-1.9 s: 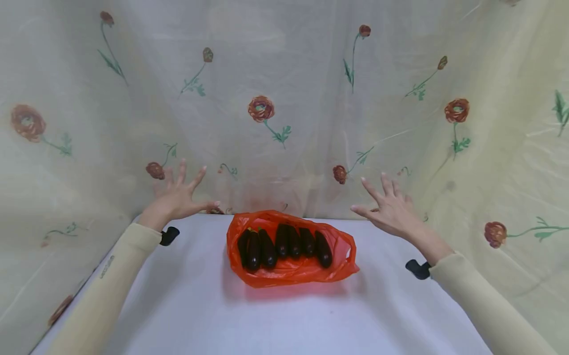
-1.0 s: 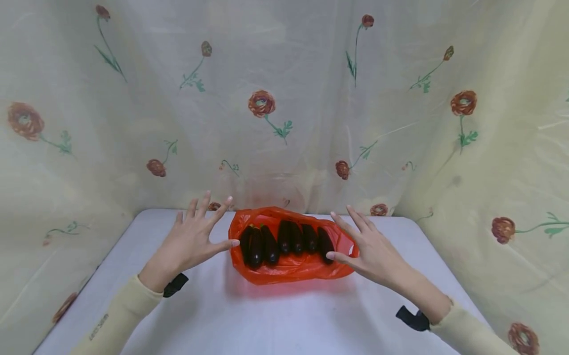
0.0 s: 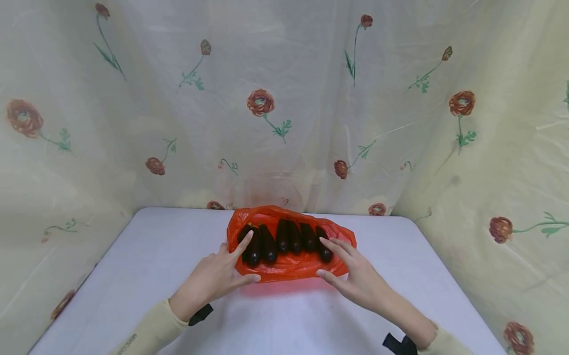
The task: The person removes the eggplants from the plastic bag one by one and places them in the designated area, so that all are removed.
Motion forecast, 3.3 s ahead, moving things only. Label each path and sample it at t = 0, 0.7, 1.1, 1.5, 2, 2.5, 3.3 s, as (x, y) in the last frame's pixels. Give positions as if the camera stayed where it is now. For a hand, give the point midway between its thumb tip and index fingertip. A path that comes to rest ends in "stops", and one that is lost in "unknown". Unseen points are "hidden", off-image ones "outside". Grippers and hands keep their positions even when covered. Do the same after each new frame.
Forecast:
red plastic bag: (292, 247) (290, 244) (280, 243) (277, 246) (277, 245) (276, 248) (279, 250)
left hand: (264, 250) (258, 231) (253, 235) (260, 245) (260, 242) (266, 250) (272, 255)
right hand: (323, 251) (327, 245) (323, 233) (332, 222) (326, 214) (313, 217) (316, 213)

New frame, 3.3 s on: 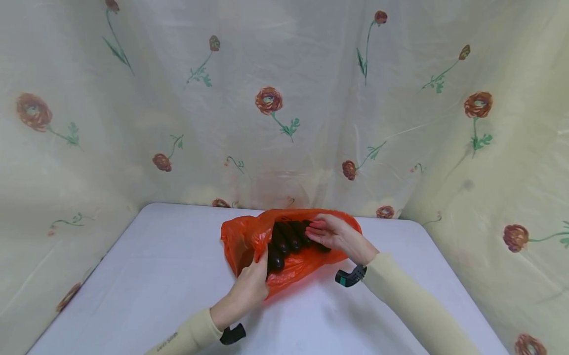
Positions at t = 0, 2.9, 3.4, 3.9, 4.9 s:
left hand: (277, 256) (303, 295) (303, 290) (304, 289) (299, 283)

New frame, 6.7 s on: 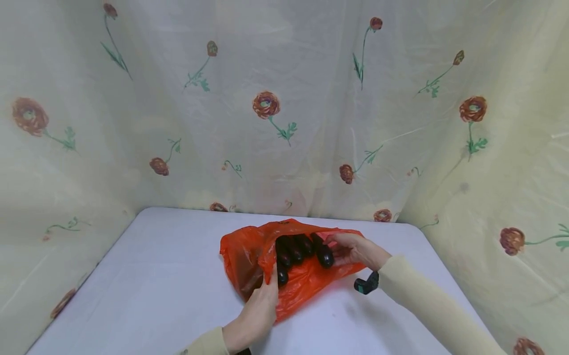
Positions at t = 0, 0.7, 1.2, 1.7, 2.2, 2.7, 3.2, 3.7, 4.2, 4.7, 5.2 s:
red plastic bag: (284, 263) (280, 256) (279, 252) (277, 251) (276, 250) (276, 250) (279, 246) (282, 242) stops
dark purple eggplant: (323, 251) (309, 255) (305, 255) (302, 258) (301, 265) (300, 272) (307, 280) (319, 283) (335, 281) (356, 271) (379, 255)
left hand: (282, 274) (261, 252) (257, 247) (254, 245) (253, 243) (252, 245) (251, 239) (252, 233) stops
right hand: (330, 237) (320, 241) (315, 241) (313, 246) (309, 252) (310, 258) (317, 265) (328, 267) (343, 265) (362, 258) (386, 247)

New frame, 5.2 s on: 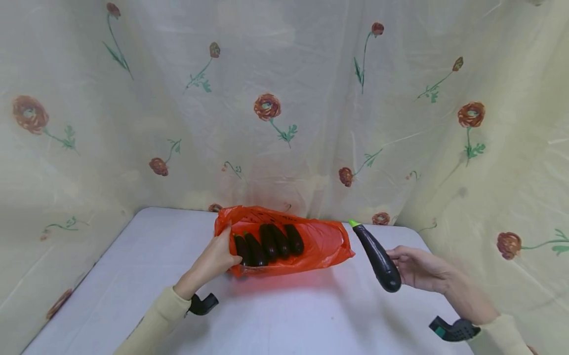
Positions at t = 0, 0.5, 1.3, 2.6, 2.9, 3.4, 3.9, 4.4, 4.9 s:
dark purple eggplant: (378, 257) (384, 252) (372, 258) (369, 269) stops
right hand: (385, 250) (393, 243) (378, 250) (373, 261) (374, 261) (376, 261) (377, 259) (380, 255) (380, 246)

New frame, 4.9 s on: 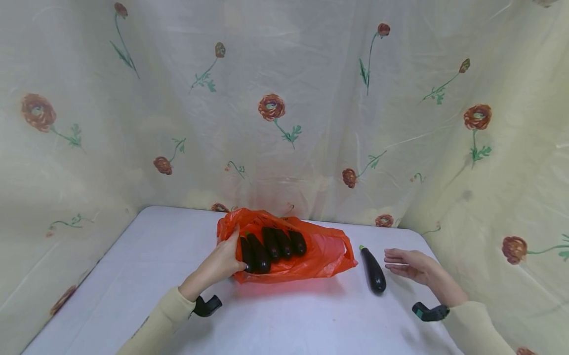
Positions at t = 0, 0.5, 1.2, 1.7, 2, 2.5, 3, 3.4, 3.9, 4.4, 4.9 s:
right hand: (383, 248) (381, 237) (373, 223) (365, 217) (354, 213) (335, 207) (314, 210) (303, 219) (293, 229) (292, 232) (299, 228)

